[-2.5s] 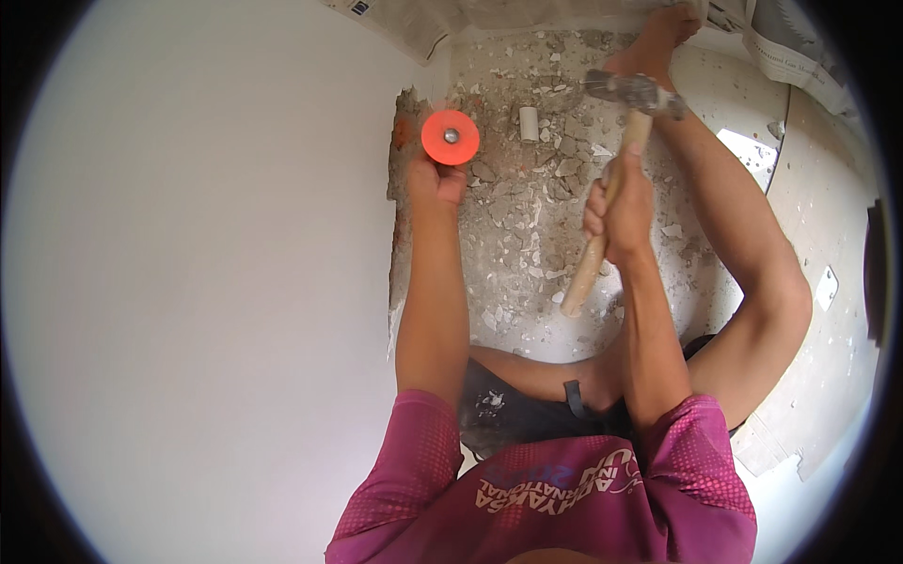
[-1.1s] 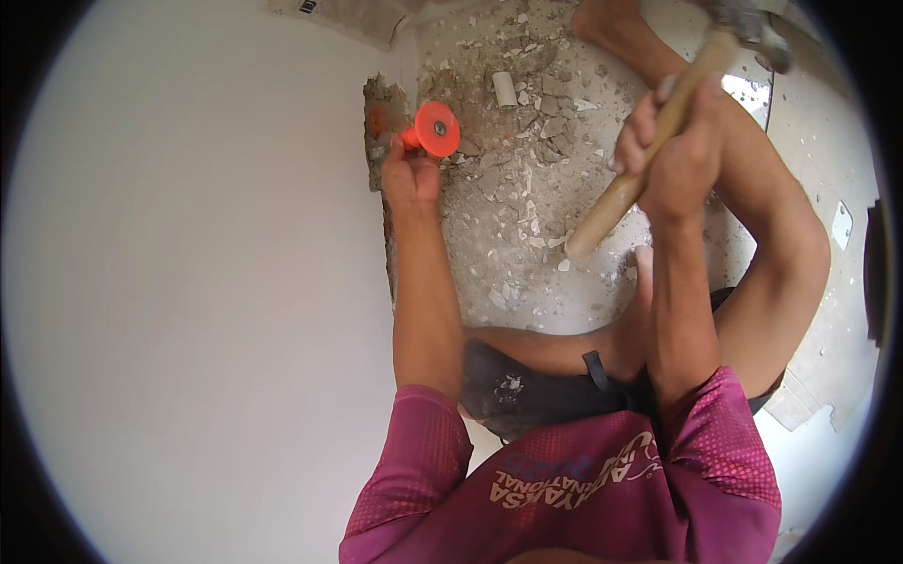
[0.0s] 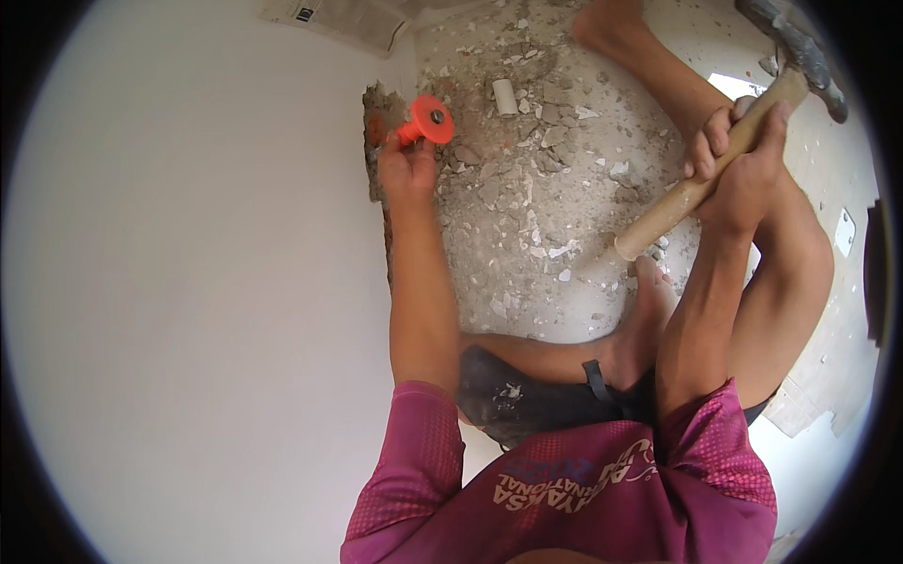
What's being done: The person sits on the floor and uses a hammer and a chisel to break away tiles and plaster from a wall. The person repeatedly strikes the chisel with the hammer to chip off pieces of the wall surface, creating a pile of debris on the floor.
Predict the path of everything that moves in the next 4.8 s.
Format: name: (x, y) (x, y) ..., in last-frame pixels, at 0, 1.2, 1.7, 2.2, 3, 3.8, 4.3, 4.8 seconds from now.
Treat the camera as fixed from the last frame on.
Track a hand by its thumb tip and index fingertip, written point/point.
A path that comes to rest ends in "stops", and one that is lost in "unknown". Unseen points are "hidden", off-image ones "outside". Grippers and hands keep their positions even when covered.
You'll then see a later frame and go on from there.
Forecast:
chisel with orange grip and hand guard: (411, 131) (394, 137) (397, 131) (399, 142) (433, 152) (406, 151) stops
hammer with wooden handle: (734, 144) (675, 34) (683, 45) (605, 133) (759, 139) (709, 148) (690, 145) (685, 116)
left hand: (385, 133)/(396, 127) (379, 133)/(388, 123) (380, 135)/(390, 126) (384, 147)/(390, 139) (413, 145)/(427, 140) (390, 150)/(400, 134) stops
right hand: (782, 107)/(733, 109) outside outside/(665, 17) (577, 116)/(586, 143) (824, 98)/(786, 103) (748, 129)/(691, 125) (747, 118)/(677, 117) (748, 83)/(680, 80)

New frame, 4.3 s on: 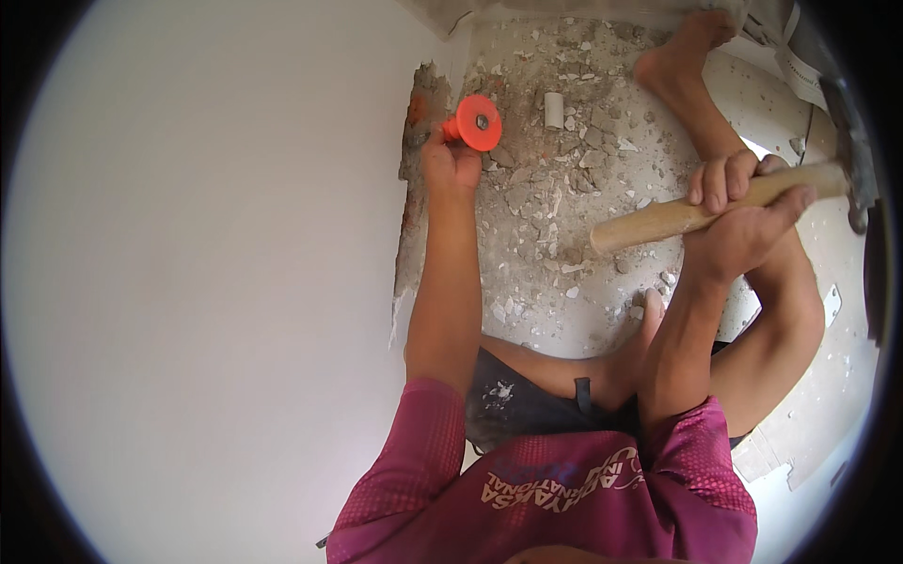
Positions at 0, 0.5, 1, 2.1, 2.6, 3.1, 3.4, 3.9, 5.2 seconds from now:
chisel with orange grip and hand guard: (451, 130) (450, 123) (486, 143) (491, 129) (472, 118) (470, 110) (517, 154) (464, 159) (457, 143)
hammer with wooden handle: (741, 199) (742, 174) (670, 185) (583, 203) (577, 192) (566, 183) (696, 197) (711, 209) (654, 185)
left hand: (432, 123)/(445, 116) (427, 122)/(443, 111) (474, 128)/(481, 128) (473, 119)/(485, 115) (459, 116)/(471, 112) (458, 110)/(467, 107) (511, 148)/(511, 144) (450, 149)/(451, 147) (439, 135)/(448, 132)
right hand: (791, 191)/(736, 172) (799, 164)/(747, 143) (673, 149)/(654, 179) (599, 165)/(584, 197) (587, 158)/(570, 194) (580, 159)/(566, 194) (685, 166)/(679, 194) (721, 188)/(702, 188) (688, 152)/(643, 181)

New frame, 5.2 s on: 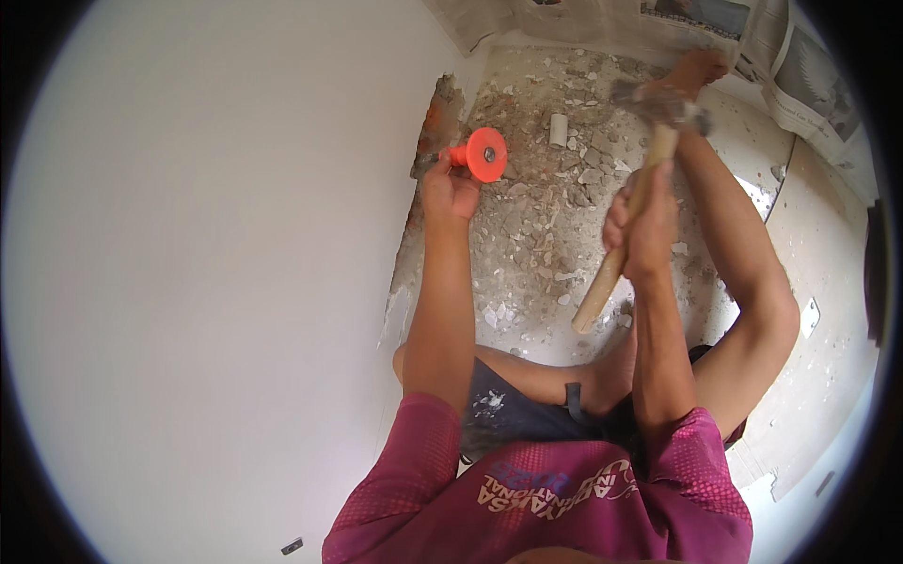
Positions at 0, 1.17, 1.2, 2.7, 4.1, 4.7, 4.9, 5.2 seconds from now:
chisel with orange grip and hand guard: (459, 157) (450, 157) (456, 150) (486, 169) (481, 163) stops
hammer with wooden handle: (642, 195) (751, 202) (741, 200) (778, 269) (728, 228) (728, 217) (550, 227) (730, 208)
left hand: (443, 148)/(451, 145) (438, 147)/(449, 141) (440, 146)/(451, 140) (481, 159)/(484, 158) (469, 154)/(474, 152) stops
right hand: (673, 165)/(632, 192) (826, 223)/(763, 180) (805, 242)/(741, 191) (849, 287)/(831, 259) (764, 203)/(724, 199) (775, 226)/(734, 197) (569, 182)/(562, 216) (787, 214)/(749, 194)

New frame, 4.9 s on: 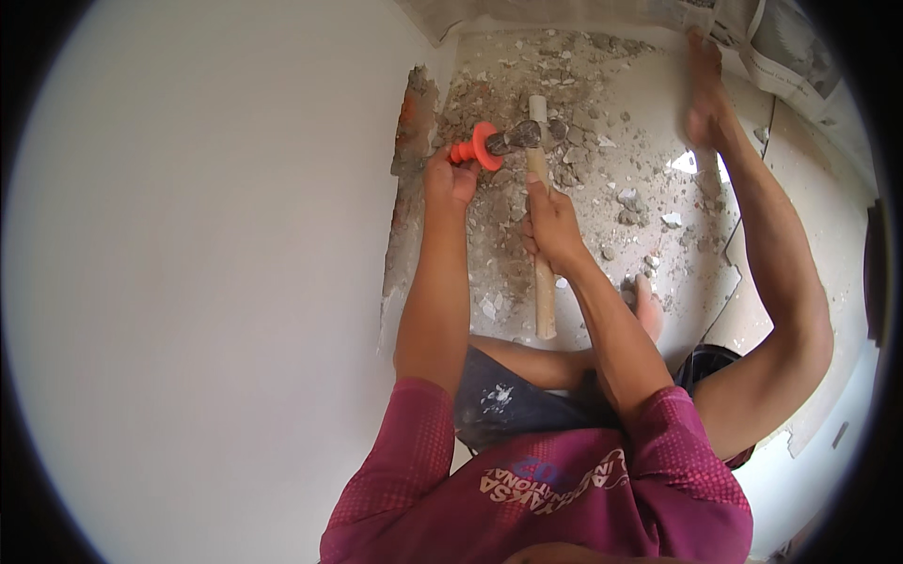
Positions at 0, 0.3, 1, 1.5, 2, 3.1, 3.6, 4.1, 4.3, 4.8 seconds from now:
chisel with orange grip and hand guard: (461, 152) (460, 154) (469, 150) (482, 199) (442, 225) (455, 163) (447, 167) (451, 160) (436, 165) (425, 159)
hammer with wooden handle: (540, 211) (719, 173) (530, 212) (662, 212) (657, 221) (721, 247) (776, 287) (550, 246) (666, 218) (657, 193)
left hand: (449, 141)/(454, 139) (448, 145)/(452, 142) (451, 145)/(458, 142) (478, 182)/(473, 186) (452, 209)/(449, 209) (436, 153)/(443, 153) (428, 161)/(436, 155) (422, 160)/(433, 156) (413, 160)/(427, 156) (406, 152)/(418, 145)
right hand: (555, 164)/(551, 199) (776, 174)/(737, 158) (566, 173)/(559, 198) (678, 165)/(659, 195) (656, 180)/(647, 207) (740, 220)/(712, 226) (826, 263)/(799, 245) (553, 228)/(539, 260) (709, 196)/(662, 206) (691, 170)/(646, 189)

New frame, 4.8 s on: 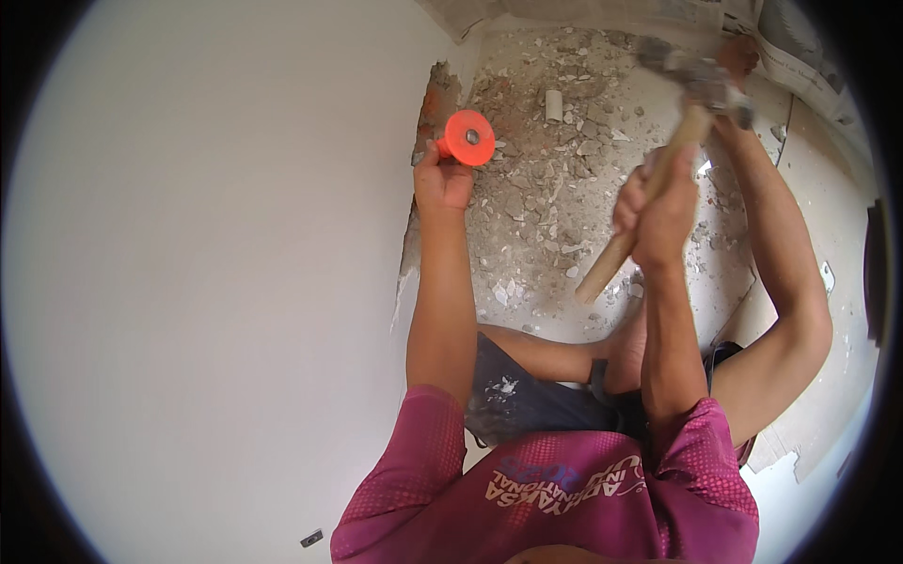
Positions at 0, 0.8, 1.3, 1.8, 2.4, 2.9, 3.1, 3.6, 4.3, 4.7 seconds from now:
chisel with orange grip and hand guard: (444, 147) (486, 182) (465, 167) (451, 154) (467, 170) (466, 152) (458, 157) (455, 156) (449, 150) (446, 158)
hammer with wooden handle: (659, 178) (687, 201) (725, 220) (548, 235) (718, 229) (572, 225) (592, 224) (587, 213) (714, 176) (654, 188)
left hand: (426, 140)/(438, 133) (474, 172)/(477, 170) (445, 160)/(453, 159) (434, 162)/(445, 154) (452, 164)/(452, 162) (446, 151)/(449, 148) (441, 152)/(446, 149) (439, 152)/(444, 148) (429, 150)/(440, 142) (430, 156)/(437, 148)
right hand: (692, 154)/(648, 174) (709, 173)/(674, 206) (765, 209)/(713, 215) (548, 215)/(540, 246) (765, 228)/(704, 222) (605, 208)/(574, 228) (614, 189)/(586, 218) (608, 173)/(585, 208) (750, 174)/(702, 161) (696, 155)/(650, 174)

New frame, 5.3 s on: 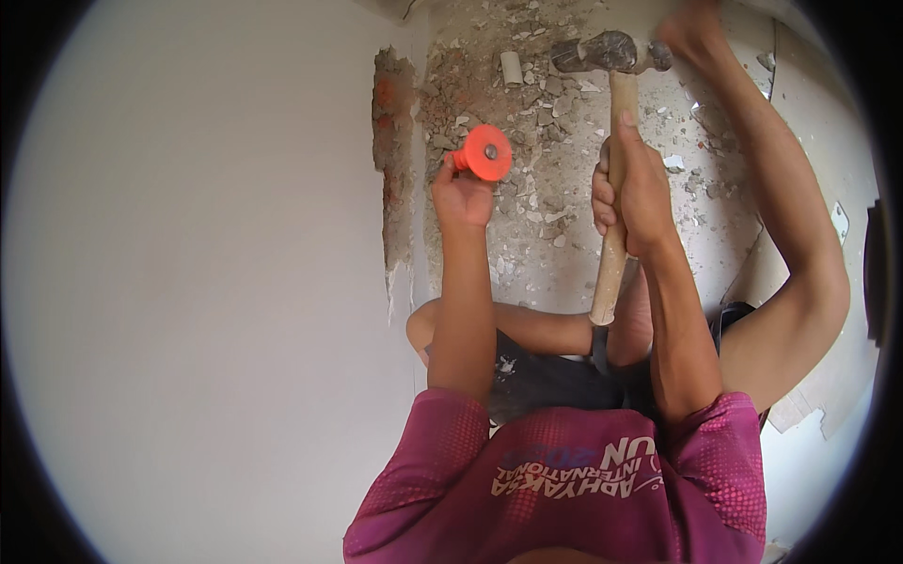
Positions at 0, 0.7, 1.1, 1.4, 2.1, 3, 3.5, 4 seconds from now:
chisel with orange grip and hand guard: (463, 159) (524, 292) (567, 323) (569, 319) (443, 347) (443, 343) (443, 339) (443, 333)
hammer with wooden handle: (621, 162) (617, 317) (627, 397) (635, 395) (496, 120) (478, 121) (480, 128) (457, 168)
left hand: (444, 157)/(449, 152) (515, 269)/(525, 272) (593, 333)/(579, 317) (597, 331)/(585, 316) (455, 331)/(450, 333) (447, 324)/(449, 321) (447, 321)/(448, 317) (449, 315)/(450, 312)
right hand: (613, 118)/(606, 170) (620, 351)/(634, 328) (619, 411)/(636, 392) (637, 414)/(657, 401) (483, 113)/(477, 135) (452, 124)/(455, 142) (460, 124)/(470, 138) (450, 150)/(465, 155)

